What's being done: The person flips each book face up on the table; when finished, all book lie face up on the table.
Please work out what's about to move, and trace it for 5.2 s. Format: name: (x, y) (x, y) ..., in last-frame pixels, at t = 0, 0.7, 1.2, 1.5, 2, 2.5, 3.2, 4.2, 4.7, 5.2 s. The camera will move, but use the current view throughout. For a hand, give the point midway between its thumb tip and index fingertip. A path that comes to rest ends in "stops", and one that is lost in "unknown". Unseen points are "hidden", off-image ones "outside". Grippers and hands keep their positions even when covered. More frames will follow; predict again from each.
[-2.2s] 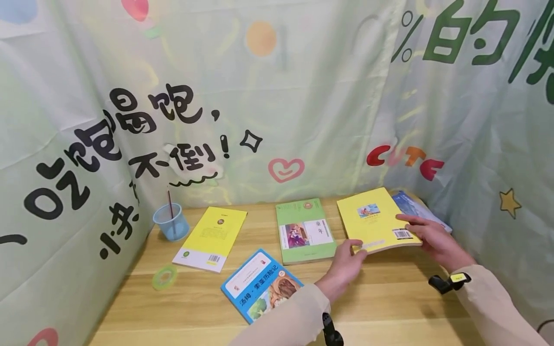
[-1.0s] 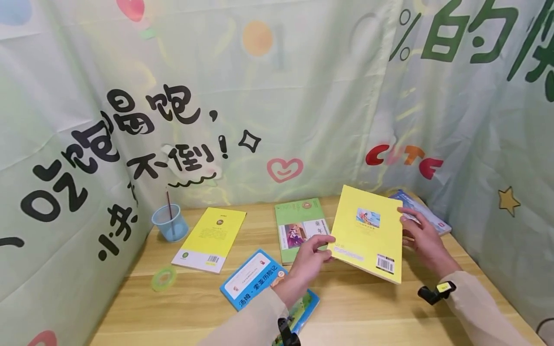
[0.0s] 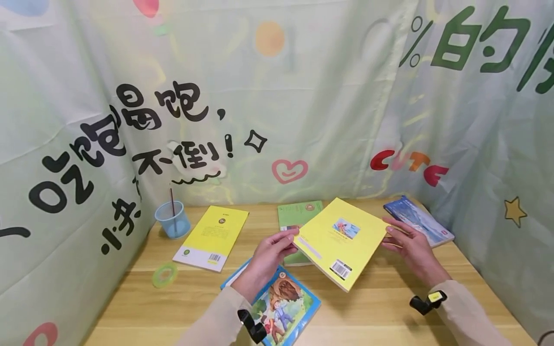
yellow book with small blue cover picture: (341, 241) (329, 234) (326, 230) (327, 221) (324, 213) (326, 227) (327, 228) (327, 231) (330, 230) (327, 234)
left hand: (301, 235) (283, 225) (280, 221) (278, 219) (275, 212) (279, 219) (282, 222) (286, 225) (289, 228) (289, 231)
right hand: (391, 225) (383, 220) (383, 216) (383, 211) (383, 208) (378, 213) (376, 216) (374, 221) stops

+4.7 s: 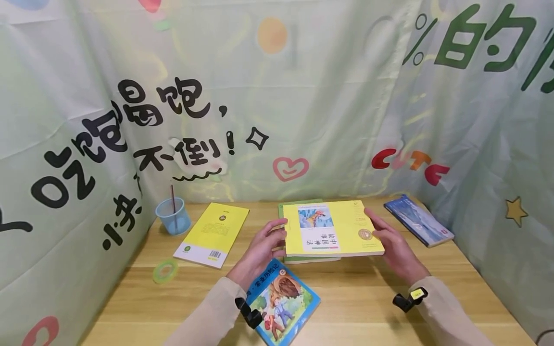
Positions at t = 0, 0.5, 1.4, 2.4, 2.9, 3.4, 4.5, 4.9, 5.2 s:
yellow book with small blue cover picture: (331, 228) (328, 232) (329, 236) (341, 236) (344, 233) (354, 225) (369, 230) stops
left hand: (290, 226) (290, 229) (290, 228) (308, 239) (318, 242) (332, 242) (360, 246) (369, 253) (377, 254)
right hand: (374, 220) (373, 222) (381, 220) (378, 220) (382, 221) (388, 226) (408, 234) (410, 234) (411, 237)

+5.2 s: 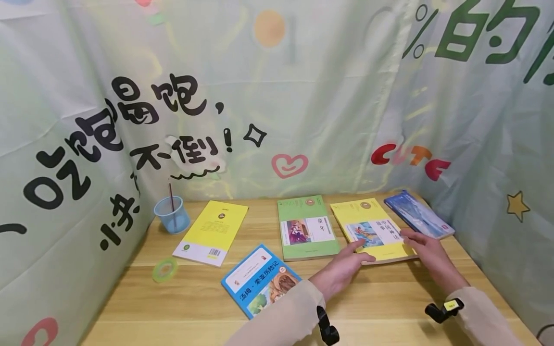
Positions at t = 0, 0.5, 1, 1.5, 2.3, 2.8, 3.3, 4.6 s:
left hand: (377, 251) (373, 248) (315, 230) (256, 218) (206, 226) (194, 238) (187, 241) (184, 234)
right hand: (412, 233) (403, 231) (363, 215) (322, 210) (262, 221) (249, 229) (241, 234) (226, 235)

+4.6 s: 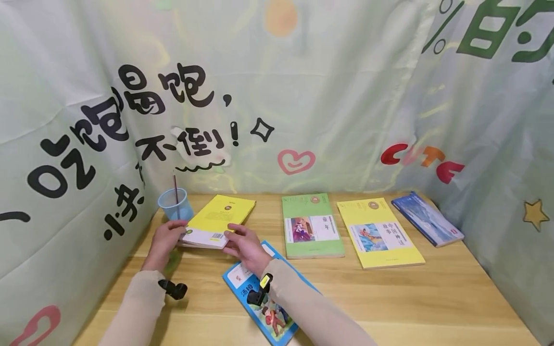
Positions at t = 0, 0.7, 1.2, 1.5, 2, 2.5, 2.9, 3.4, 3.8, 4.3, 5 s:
yellow book with white band and sailing ship: (218, 220) (221, 217) (226, 226) (231, 227) (238, 230) (249, 234) (251, 229) (254, 225) (251, 223) (250, 209) (255, 223)
left hand: (188, 227) (198, 225) (199, 228) (199, 231) (196, 230) (208, 230) (208, 224) (208, 220) (205, 218) (203, 216) (208, 219)
right hand: (229, 230) (243, 222) (252, 225) (262, 219) (279, 216) (298, 211) (303, 210) (307, 207) stops

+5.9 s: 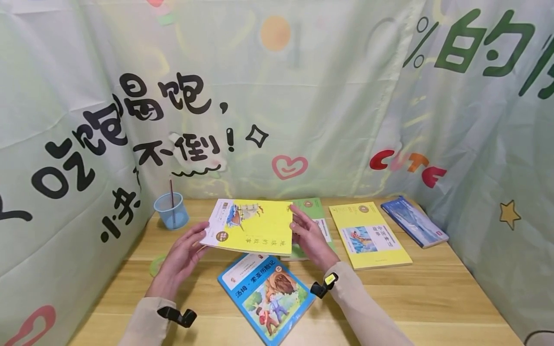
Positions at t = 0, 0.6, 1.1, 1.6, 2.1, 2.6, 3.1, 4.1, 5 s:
yellow book with white band and sailing ship: (249, 226) (249, 226) (251, 227) (248, 228) (250, 230) (252, 233) (244, 229) (226, 230) (227, 229)
left hand: (210, 228) (212, 228) (214, 229) (212, 230) (213, 231) (213, 230) (204, 227) (190, 227) (197, 226)
right hand: (295, 215) (293, 219) (295, 219) (295, 218) (295, 219) (297, 216) (285, 214) (265, 218) (263, 218)

